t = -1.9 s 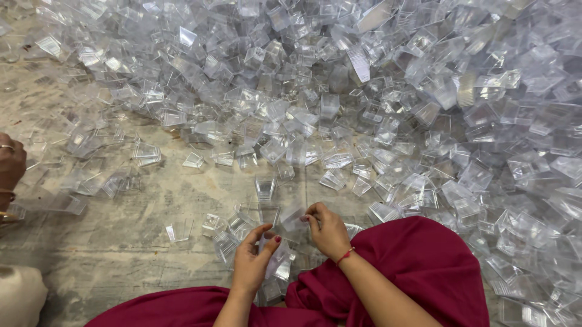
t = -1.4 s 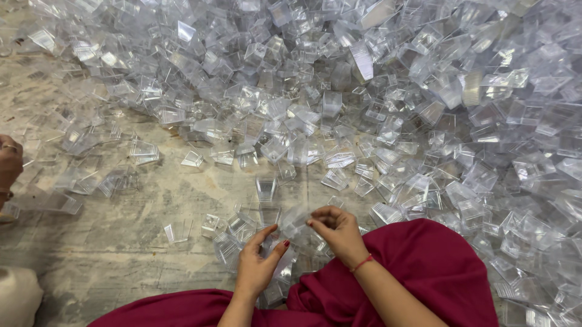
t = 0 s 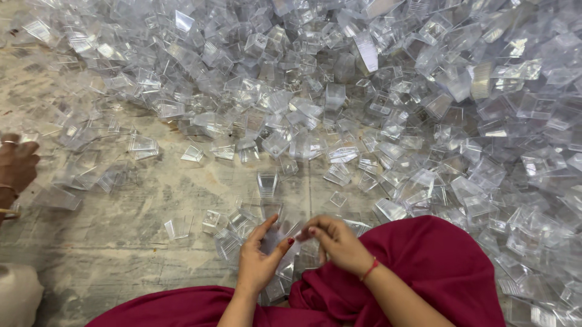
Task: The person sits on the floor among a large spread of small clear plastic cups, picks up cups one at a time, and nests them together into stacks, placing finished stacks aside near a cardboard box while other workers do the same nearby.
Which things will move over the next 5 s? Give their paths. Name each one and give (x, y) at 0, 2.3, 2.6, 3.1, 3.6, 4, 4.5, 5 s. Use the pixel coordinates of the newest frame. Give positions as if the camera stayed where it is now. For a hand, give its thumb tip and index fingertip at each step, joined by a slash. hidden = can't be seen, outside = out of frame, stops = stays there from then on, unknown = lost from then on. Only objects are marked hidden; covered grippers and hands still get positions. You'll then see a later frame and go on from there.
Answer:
stack of clear plastic cups: (280, 247) outside outside hidden hidden hidden hidden hidden
stack of clear plastic cups: hidden hidden (248, 281) (260, 272) (276, 265) (290, 266) (277, 291) (263, 253)
clear plastic cup: hidden (300, 241) (304, 244) (309, 228) (314, 228) (296, 264) hidden hidden
left hand: (290, 241)/(277, 216) outside (218, 293)/(196, 232) (257, 289)/(238, 222) (284, 273)/(251, 222) (293, 254)/(243, 218) (280, 275)/(276, 254) (251, 240)/(255, 227)
right hand: (313, 229)/(306, 231) (314, 233)/(307, 230) (316, 237)/(308, 233) (315, 232)/(311, 222) (317, 232)/(315, 219) (299, 259)/(302, 255) (295, 282)/(285, 277) (299, 247)/(284, 235)

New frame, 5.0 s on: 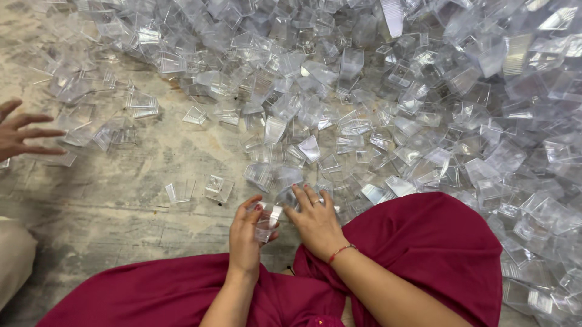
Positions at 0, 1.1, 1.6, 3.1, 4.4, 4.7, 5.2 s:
stack of clear plastic cups: (266, 223) (292, 232) (296, 238) (296, 250) (278, 245) (251, 237) (270, 249)
left hand: (255, 208)/(258, 196) (307, 244)/(296, 209) (304, 237)/(297, 209) (298, 248)/(308, 224) (273, 223)/(284, 203) (242, 215)/(246, 203) (265, 219)/(273, 222)
right hand: (302, 219)/(287, 206) (317, 248)/(306, 244) (320, 239)/(308, 227) (307, 232)/(311, 205) (299, 237)/(299, 217) (285, 237)/(294, 192) (284, 228)/(281, 208)

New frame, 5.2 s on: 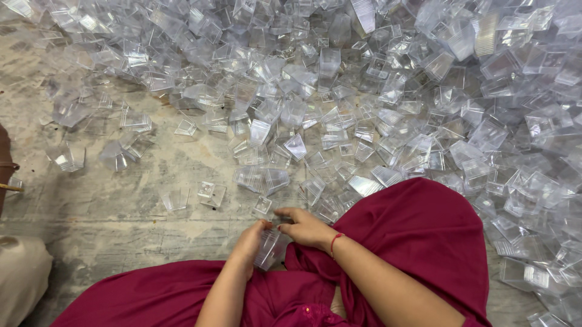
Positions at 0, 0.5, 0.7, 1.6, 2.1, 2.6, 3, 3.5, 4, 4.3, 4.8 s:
stack of clear plastic cups: (268, 248) (267, 243) (270, 238) (285, 230) (290, 230) (276, 233) (283, 232) (283, 221) (285, 225) (280, 226) (234, 239)
clear plastic cup: (263, 207) (277, 209) (279, 211) hidden hidden hidden hidden hidden hidden hidden hidden
clear plastic cup: (313, 191) (313, 191) (313, 191) (313, 191) (313, 191) (314, 189) (301, 192) (289, 213) hidden hidden hidden
left hand: (261, 219)/(271, 222) (263, 221)/(263, 205) (261, 224)/(268, 201) (294, 232)/(289, 204) (294, 232)/(285, 197) (273, 216)/(272, 206) (290, 215)/(284, 200) (294, 217)/(283, 195) (291, 217)/(280, 192) (272, 206)/(281, 193) (204, 222)/(225, 211)
right hand: (281, 226)/(278, 207) (280, 204)/(280, 205) (283, 203)/(284, 203) (315, 239)/(295, 197) (312, 216)/(300, 201) (313, 215)/(311, 189) (317, 194)/(315, 194) (305, 217)/(302, 221) (306, 215)/(303, 219) (313, 198)/(307, 204) (297, 200)/(295, 199)

